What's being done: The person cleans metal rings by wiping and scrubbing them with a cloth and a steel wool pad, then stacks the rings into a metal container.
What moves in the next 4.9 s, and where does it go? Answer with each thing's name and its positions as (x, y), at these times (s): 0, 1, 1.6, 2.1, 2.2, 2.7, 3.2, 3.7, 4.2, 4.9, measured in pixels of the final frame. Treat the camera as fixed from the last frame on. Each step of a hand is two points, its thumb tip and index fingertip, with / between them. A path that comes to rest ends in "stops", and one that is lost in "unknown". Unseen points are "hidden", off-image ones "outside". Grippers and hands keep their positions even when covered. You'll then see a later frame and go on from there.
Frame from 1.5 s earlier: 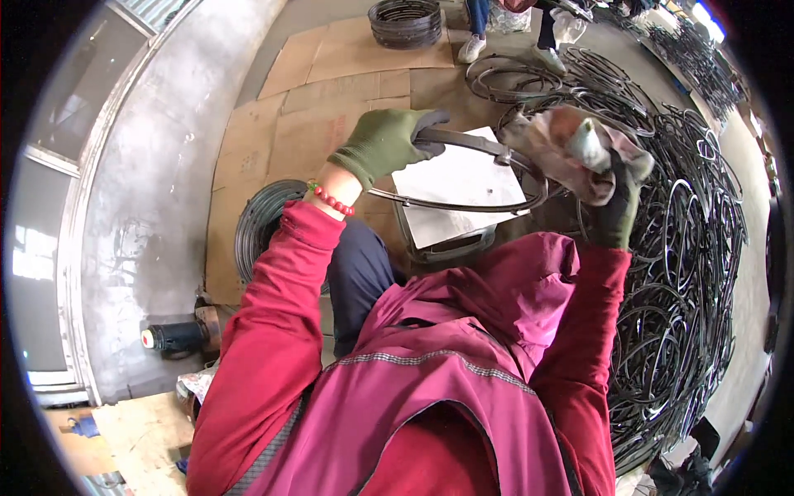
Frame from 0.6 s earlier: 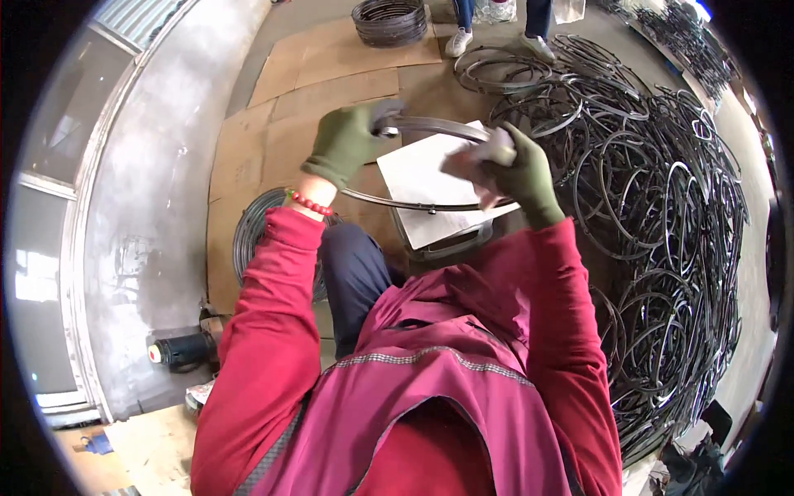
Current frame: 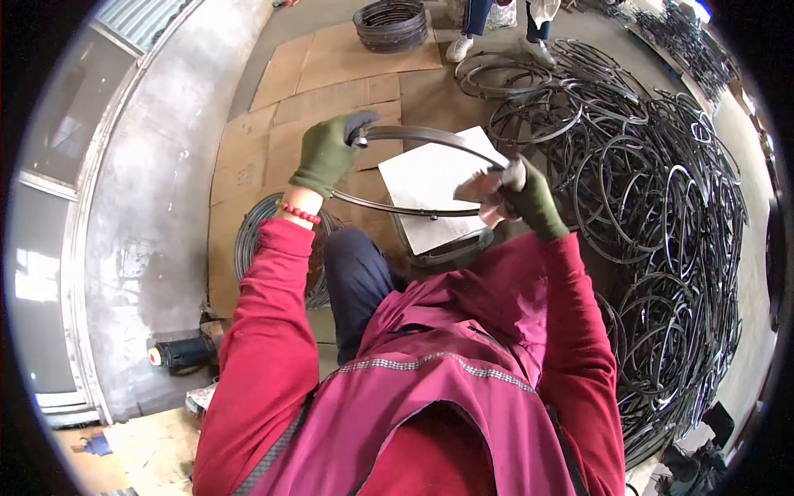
dark metal ring: (419, 172) (449, 162) (424, 169) (437, 167) (435, 166) (441, 166) (435, 169) (425, 167) (449, 173) (452, 169)
stained cleaning cloth: (494, 190) (528, 164) (568, 139) (474, 142) (466, 143) (463, 144) (468, 145) (499, 189) (481, 154) (464, 158)
left hand: (370, 130)/(378, 112) (362, 149)/(362, 92) (410, 145)/(417, 115) (427, 126)/(430, 103) (416, 128)/(417, 109) (416, 134)/(429, 115) (406, 130)/(416, 112) (362, 126)/(371, 108) (448, 154)/(459, 95) (420, 134)/(422, 116)
right hand: (491, 178)/(498, 149) (524, 154)/(531, 141) (594, 142)/(576, 115) (438, 137)/(444, 117) (438, 138)/(444, 120) (444, 151)/(453, 118) (458, 160)/(475, 123) (503, 183)/(512, 160) (490, 152)/(493, 128) (452, 151)/(461, 133)

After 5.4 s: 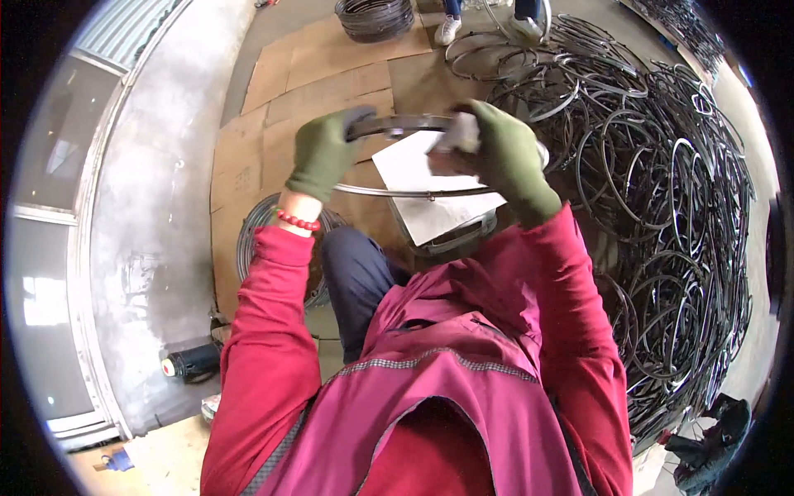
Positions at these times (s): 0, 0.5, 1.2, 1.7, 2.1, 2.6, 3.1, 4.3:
dark metal ring: (428, 157) (423, 157) (419, 149) (441, 158) (438, 159) (417, 150) (414, 151) (439, 118)
stained cleaning cloth: (459, 143) (460, 141) (503, 150) (539, 111) (463, 151) (492, 165) (493, 164) (513, 170)
left hand: (366, 130)/(371, 112) (366, 132)/(375, 112) (329, 143)/(328, 106) (419, 142)/(422, 98) (409, 137)/(414, 108) (348, 122)/(353, 106) (364, 120)/(367, 102) (426, 258)/(420, 237)
right hand: (450, 154)/(457, 116) (449, 154)/(462, 122) (499, 149)/(507, 125) (582, 103)/(568, 89) (453, 153)/(465, 124) (487, 158)/(492, 130) (490, 151)/(498, 126) (539, 142)/(533, 134)

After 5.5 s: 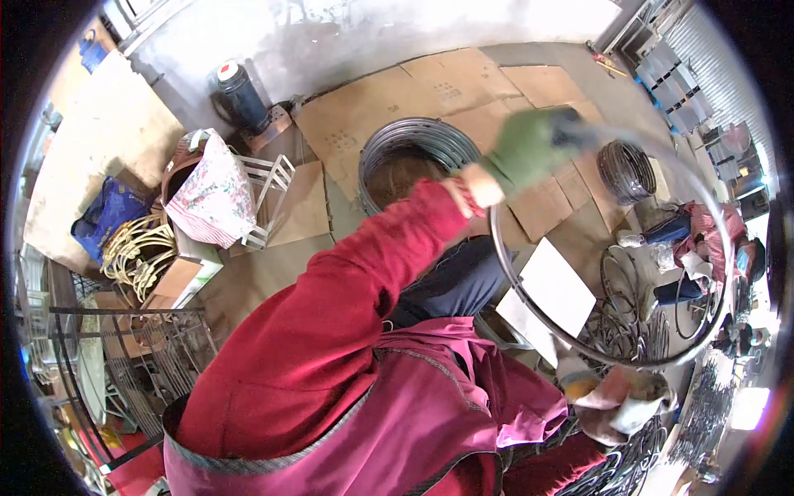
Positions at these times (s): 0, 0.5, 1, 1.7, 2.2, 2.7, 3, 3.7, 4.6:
dark metal ring: (610, 246) (444, 162) (427, 169) (427, 175) (425, 174) (425, 174) (425, 174) hidden hidden
stained cleaning cloth: (618, 399) (525, 389) (517, 387) (512, 388) (511, 388) (504, 380) (508, 372) (520, 475) (476, 446)
left hand: (582, 151)/(574, 134) (374, 167)/(385, 170) (369, 185)/(374, 191) (373, 199)/(383, 201) (377, 194)/(384, 204) (367, 216)/(360, 217) (368, 185)/(371, 207) (404, 192)/(395, 202) (408, 230)/(404, 237)
right hand: (650, 397)/(661, 387) (570, 383)/(575, 371) (557, 385)/(559, 374) (548, 387)/(549, 376) (541, 390)/(542, 379) (527, 384)/(526, 371) (524, 375)/(523, 364) (531, 478)/(532, 478) (490, 447)/(493, 447)

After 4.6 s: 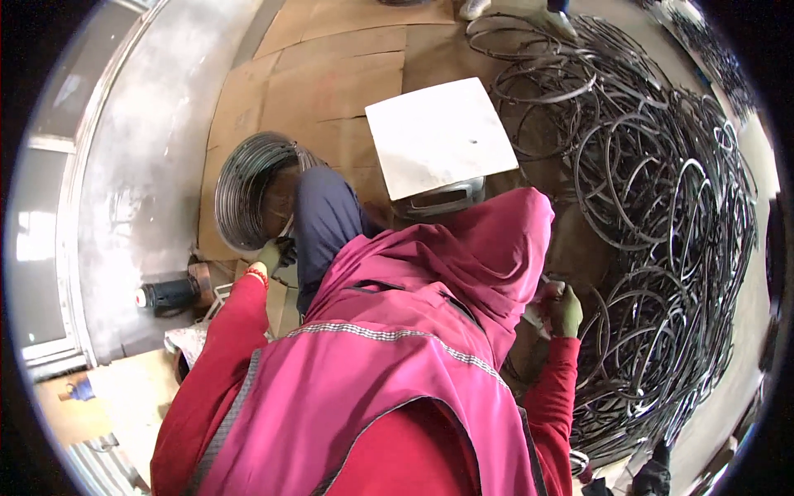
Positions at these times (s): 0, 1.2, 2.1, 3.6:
dark metal ring: (552, 332) (404, 90) (405, 154) (385, 145)
stained cleaning cloth: (543, 308) (581, 190) (552, 178) (491, 135)
left hand: (288, 237)/(295, 243) (260, 109)/(325, 98) (278, 104)/(317, 105) (300, 134)/(325, 141)
right hand: (556, 296)/(561, 291) (639, 182)/(627, 172) (580, 185)/(593, 159) (541, 163)/(538, 137)

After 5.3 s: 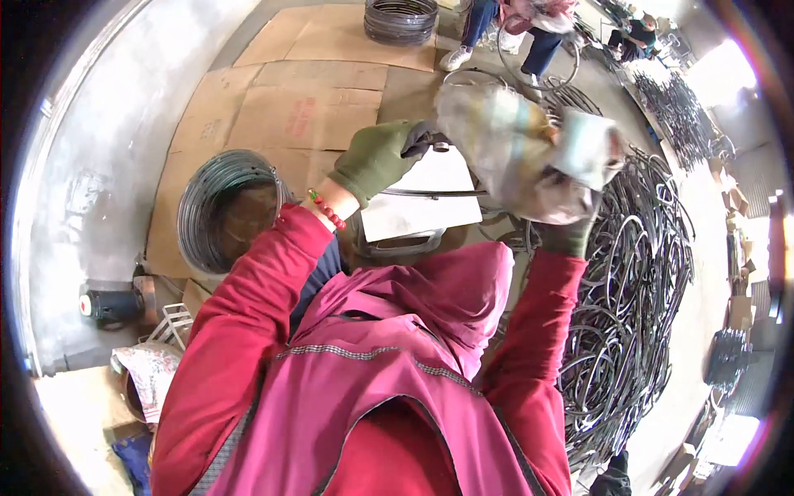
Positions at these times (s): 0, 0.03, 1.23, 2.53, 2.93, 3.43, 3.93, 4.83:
dark metal ring: (428, 164) (427, 164) (428, 185) (427, 187) (425, 176) (450, 164) (462, 163) (455, 163)
stained cleaning cloth: (527, 151) (523, 150) (510, 176) (494, 192) (471, 153) (429, 123) (457, 128) (504, 165)
left hand: (425, 144)/(425, 132) (424, 145)/(425, 133) (434, 165)/(437, 160) (430, 176)/(437, 165) (419, 147)/(427, 130) (406, 125)/(413, 109) (433, 124)/(442, 113) (413, 119)/(421, 109)
right hand: (603, 161)/(590, 136) (589, 159)/(575, 136) (513, 147)/(530, 114) (500, 186)/(498, 150) (474, 160)/(486, 146) (443, 133)/(449, 118) (480, 143)/(487, 130) (503, 169)/(515, 155)

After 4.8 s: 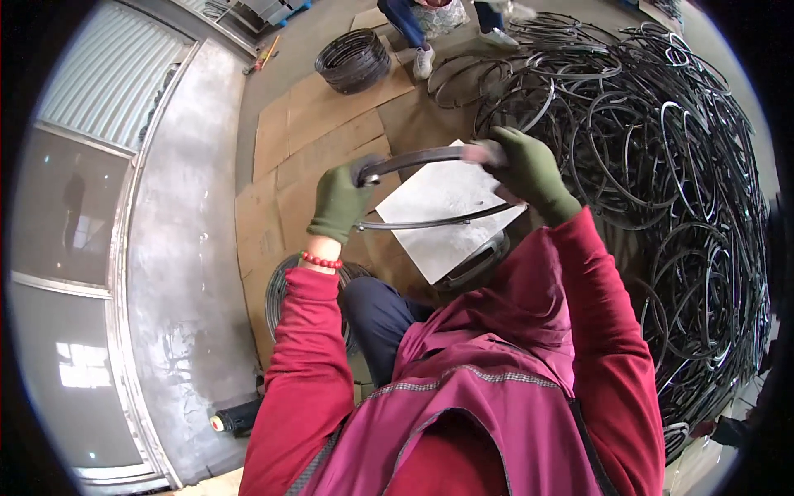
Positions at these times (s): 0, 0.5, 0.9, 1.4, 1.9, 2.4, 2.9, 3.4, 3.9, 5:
stained cleaning cloth: (488, 159) (401, 177) (501, 176) (449, 151) (483, 179) (466, 165) (419, 167) (387, 169) (396, 174) (423, 168)
left hand: (380, 175)/(382, 161) (389, 180)/(394, 168) (348, 189)/(346, 167) (429, 177)/(418, 134) (407, 185)/(412, 163) (400, 182)/(401, 159) (373, 179)/(378, 155) (380, 171)/(376, 166) (389, 180)/(393, 169) (418, 192)/(419, 149)
right hand: (489, 164)/(491, 142) (432, 176)/(430, 160) (496, 177)/(500, 163) (455, 166)/(453, 135) (461, 172)/(460, 167) (497, 190)/(480, 148) (455, 178)/(449, 159) (412, 164)/(415, 157) (417, 182)/(414, 161) (436, 178)/(439, 157)

